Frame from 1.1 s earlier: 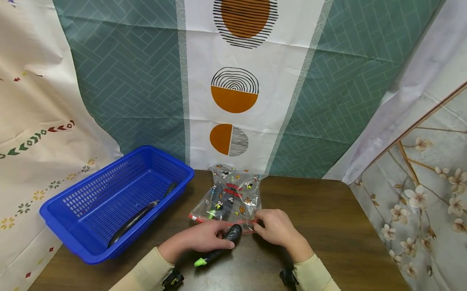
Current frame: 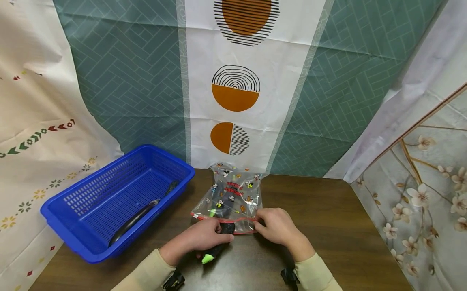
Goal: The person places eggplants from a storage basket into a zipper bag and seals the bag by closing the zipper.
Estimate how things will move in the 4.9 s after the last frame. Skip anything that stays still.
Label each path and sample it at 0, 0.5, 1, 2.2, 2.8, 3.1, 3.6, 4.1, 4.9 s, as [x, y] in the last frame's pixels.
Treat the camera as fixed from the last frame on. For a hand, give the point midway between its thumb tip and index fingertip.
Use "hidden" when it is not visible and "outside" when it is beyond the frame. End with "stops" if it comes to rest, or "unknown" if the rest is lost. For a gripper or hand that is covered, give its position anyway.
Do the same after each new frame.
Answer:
dark eggplant with green stem: [220, 242] [221, 239] [222, 237] [223, 232] [223, 229] [224, 227] [225, 226] [226, 224] [229, 218]
left hand: [223, 242] [221, 242] [221, 247] [220, 246] [217, 246] [218, 246] [214, 247] [216, 247] [221, 246]

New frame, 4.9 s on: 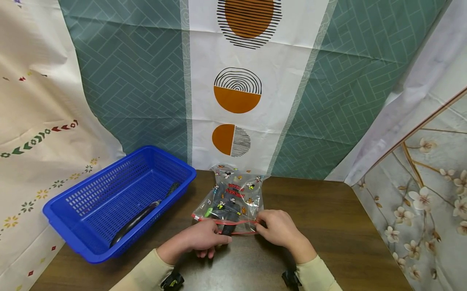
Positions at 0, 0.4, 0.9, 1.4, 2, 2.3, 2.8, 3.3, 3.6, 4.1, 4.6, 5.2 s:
dark eggplant with green stem: [230, 220] [230, 217] [232, 214] [232, 211] [234, 209] [235, 207] stops
left hand: [222, 248] [221, 247] [220, 249] [224, 245] [225, 243] [227, 240] [228, 240] [228, 238] [228, 237] [222, 222] [212, 199] [197, 178]

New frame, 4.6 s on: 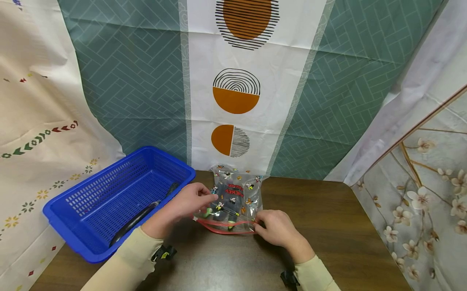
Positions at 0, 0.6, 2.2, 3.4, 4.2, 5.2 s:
glossy purple eggplant: [134, 221] [134, 221] [134, 221] hidden [137, 219] [144, 206]
left hand: [211, 199] [196, 178] [161, 190] unknown

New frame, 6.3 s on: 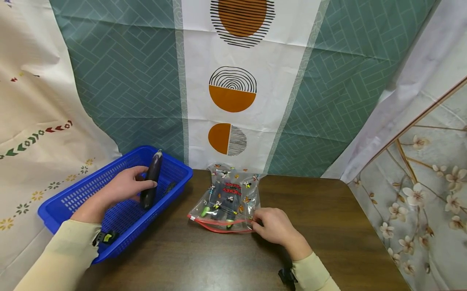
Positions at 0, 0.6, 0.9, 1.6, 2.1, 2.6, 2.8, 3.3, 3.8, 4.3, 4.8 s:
glossy purple eggplant: [152, 180] [153, 169] [157, 168] [168, 172] [176, 178] [188, 186] [192, 189] [201, 200] [210, 211] [216, 223] [219, 232]
left hand: [152, 178] [154, 166] [158, 166] [169, 171] [178, 176] [189, 184] [193, 186] [202, 197] [211, 209] [217, 221] [222, 231]

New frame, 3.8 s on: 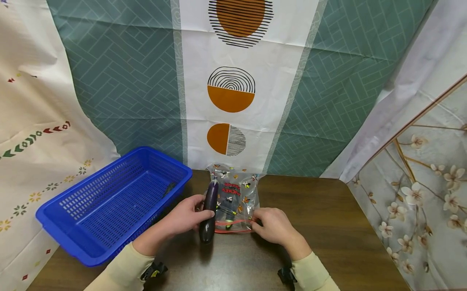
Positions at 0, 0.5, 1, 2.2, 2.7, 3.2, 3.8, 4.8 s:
glossy purple eggplant: [209, 212] [215, 223] [218, 232] [222, 250] [224, 249] [224, 247] [226, 240] [229, 233]
left hand: [210, 210] [217, 221] [221, 231] [225, 249] [225, 249] [227, 245] [224, 245] [225, 249]

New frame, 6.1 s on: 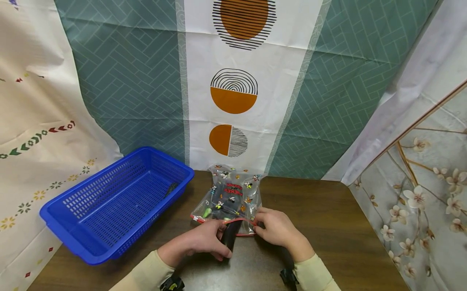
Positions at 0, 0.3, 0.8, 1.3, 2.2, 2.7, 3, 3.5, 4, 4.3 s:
glossy purple eggplant: [231, 230] [233, 227] [234, 224] [236, 218] [237, 214] [238, 212] [239, 210] [240, 208] stops
left hand: [229, 247] [229, 247] [230, 245] [232, 242] [233, 242] [234, 243] [236, 243] [238, 239] [238, 235] [238, 233]

